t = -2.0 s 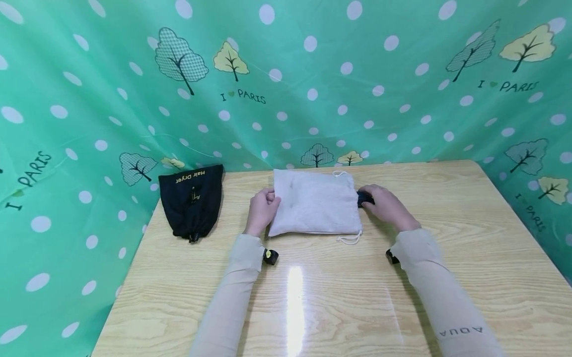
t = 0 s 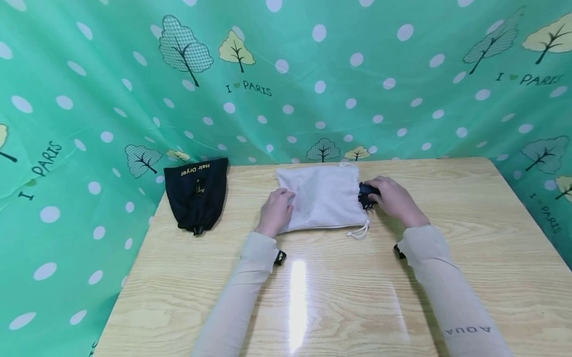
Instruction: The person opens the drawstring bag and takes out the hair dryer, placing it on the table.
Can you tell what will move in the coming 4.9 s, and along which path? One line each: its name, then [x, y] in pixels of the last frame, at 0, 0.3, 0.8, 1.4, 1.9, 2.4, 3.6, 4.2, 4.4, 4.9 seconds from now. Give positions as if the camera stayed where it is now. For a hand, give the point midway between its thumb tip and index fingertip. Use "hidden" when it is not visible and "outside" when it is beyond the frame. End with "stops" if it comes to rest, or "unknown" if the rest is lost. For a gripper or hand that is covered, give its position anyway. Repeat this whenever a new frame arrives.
dark hair dryer: [366, 190] [367, 190] [370, 188] [369, 187] [371, 185] [371, 185] [374, 186] [374, 186] [378, 187] [385, 188]
left hand: [291, 200] [291, 200] [293, 197] [305, 200] [304, 200] [304, 200] [314, 205] stops
right hand: [366, 189] [372, 189] [383, 186] [374, 186] [383, 187] [388, 190] [385, 190] [386, 191] [391, 191] [402, 191]

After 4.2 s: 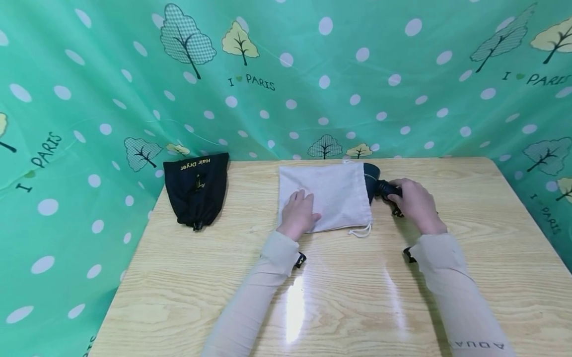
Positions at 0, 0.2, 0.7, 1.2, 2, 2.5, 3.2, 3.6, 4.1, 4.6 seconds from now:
dark hair dryer: [376, 184] [380, 185] [387, 186] [388, 188] [396, 189] [401, 191] [406, 192] [410, 189] [411, 188] [415, 182]
left hand: [314, 205] [314, 206] [315, 205] [328, 211] [329, 209] [328, 214] [330, 217] [328, 220] [338, 218] [338, 223]
right hand: [389, 190] [393, 190] [404, 190] [405, 189] [415, 191] [426, 197] [441, 203] [444, 203] stops

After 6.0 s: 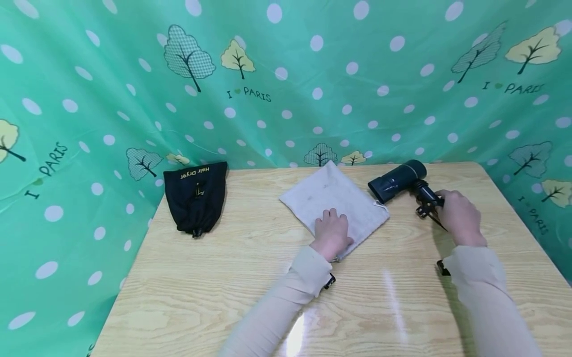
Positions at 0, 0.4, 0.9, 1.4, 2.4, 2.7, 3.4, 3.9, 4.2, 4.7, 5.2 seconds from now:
light grey drawstring bag: [334, 208] [344, 208] [346, 208] [354, 208] stops
dark hair dryer: [408, 182] [410, 181] [411, 180] [415, 178] [420, 177] stops
left hand: [346, 236] [348, 237] [346, 236] [348, 237] [346, 227] [347, 227] [345, 218] [326, 213] [311, 212] [287, 215] [265, 220]
right hand: [438, 201] [438, 200] [438, 205] [438, 205] [437, 209] [438, 210] [415, 198] [383, 197] [360, 199] [330, 204] [299, 209]

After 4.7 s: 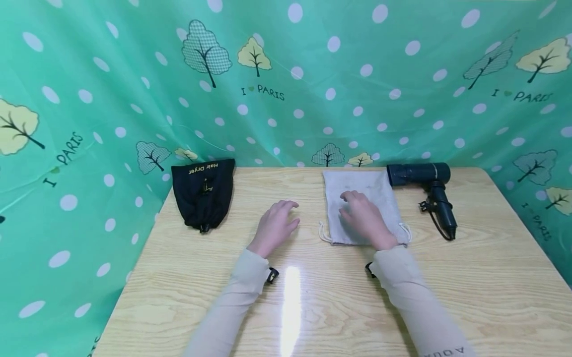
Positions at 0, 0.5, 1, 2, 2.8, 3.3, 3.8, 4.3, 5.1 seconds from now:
black drawstring bag with yellow lettering: [204, 193] [204, 193] [204, 193] [204, 193] [204, 193] [204, 194] [206, 194] [206, 194] [216, 195]
left hand: [296, 214] [274, 218] [254, 217] [213, 194] [185, 195] [191, 200] [195, 203] [198, 203] [208, 205]
right hand: [339, 204] [308, 208] [280, 210] [233, 202] [211, 197] [209, 200] [211, 202] [213, 203] [223, 205]

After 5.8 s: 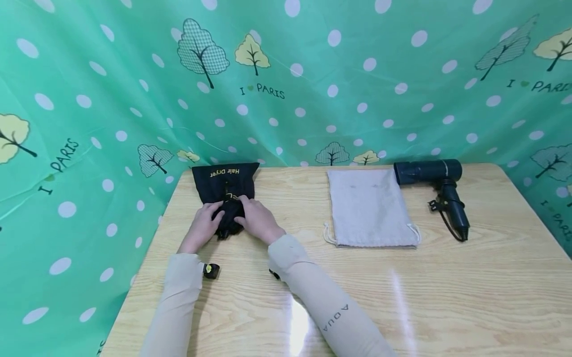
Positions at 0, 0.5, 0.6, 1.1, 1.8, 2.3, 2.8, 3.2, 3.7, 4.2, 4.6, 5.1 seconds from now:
black drawstring bag with yellow lettering: [226, 197] [234, 197] [235, 197] [242, 198] [254, 200] [263, 200] [272, 198] stops
left hand: [217, 207] [224, 207] [227, 207] [232, 208] [244, 210] [253, 210] [263, 210] [268, 207] [267, 220] stops
right hand: [232, 208] [239, 210] [240, 209] [247, 211] [259, 214] [268, 214] [278, 213] [283, 210] [274, 219] stops

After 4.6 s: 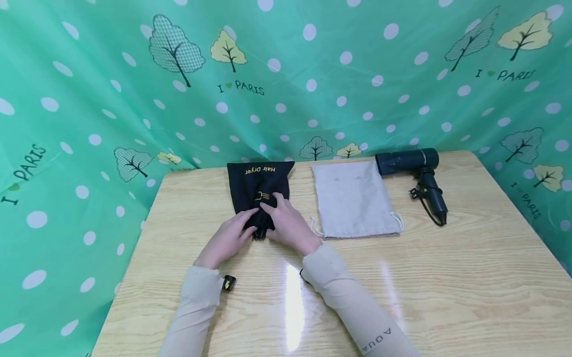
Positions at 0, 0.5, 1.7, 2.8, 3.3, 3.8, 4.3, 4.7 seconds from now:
left hand: [253, 218] [251, 219] [244, 214] [244, 217] [244, 218] [244, 217] [245, 216] [238, 218]
right hand: [260, 217] [261, 219] [272, 211] [275, 209] stops

